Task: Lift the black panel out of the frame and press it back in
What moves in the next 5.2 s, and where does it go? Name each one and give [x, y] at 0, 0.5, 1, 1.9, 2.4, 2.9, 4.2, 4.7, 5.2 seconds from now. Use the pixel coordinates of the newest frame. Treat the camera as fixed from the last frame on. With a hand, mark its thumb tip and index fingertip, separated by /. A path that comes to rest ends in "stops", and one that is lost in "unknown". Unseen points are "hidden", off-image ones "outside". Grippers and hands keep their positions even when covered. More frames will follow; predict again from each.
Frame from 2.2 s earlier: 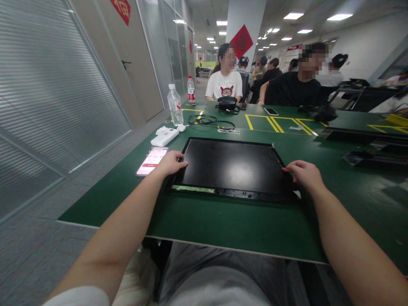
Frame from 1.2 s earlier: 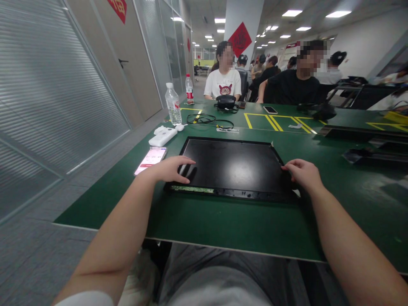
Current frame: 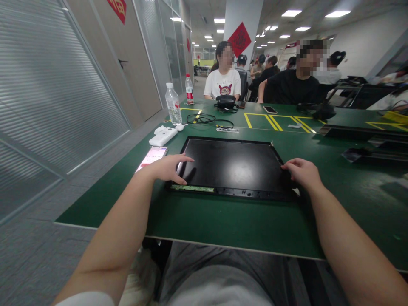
left hand: [185, 184]/[192, 161] [185, 183]/[194, 163] [181, 161]/[186, 158] [178, 161]/[185, 157] [184, 178]/[185, 159] [182, 182]/[191, 159] [181, 162]/[185, 157] stops
right hand: [284, 166]/[284, 168] [285, 167]/[284, 168] [284, 166]/[284, 167] [288, 176]/[279, 166] stops

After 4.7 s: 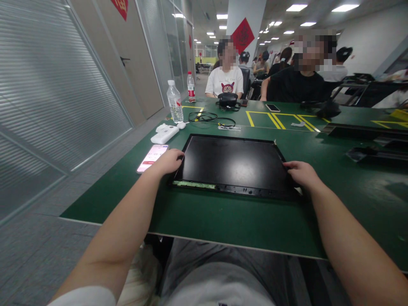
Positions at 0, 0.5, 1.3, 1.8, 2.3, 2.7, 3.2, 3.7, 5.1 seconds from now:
left hand: [180, 161]/[187, 156] [180, 161]/[187, 157] [179, 161]/[187, 156] [180, 159]/[183, 158] [181, 154]/[187, 151] [185, 150]/[186, 144] [191, 149]/[184, 141] [186, 157]/[189, 152] [194, 154]/[188, 157]

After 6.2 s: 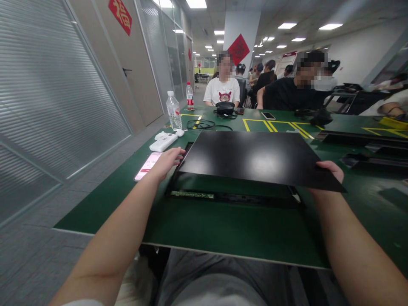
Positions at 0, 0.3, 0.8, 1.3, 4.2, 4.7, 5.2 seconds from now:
black flat panel: [255, 157] [282, 147] [302, 152] [325, 158] hidden hidden [310, 149]
left hand: [183, 148]/[185, 153] [182, 164]/[183, 158] [175, 168]/[182, 156] [174, 169]/[183, 158] [177, 167]/[185, 160] [179, 166]/[185, 160] [178, 161]/[182, 155]
right hand: [318, 162]/[313, 152] [323, 164]/[326, 150] unknown

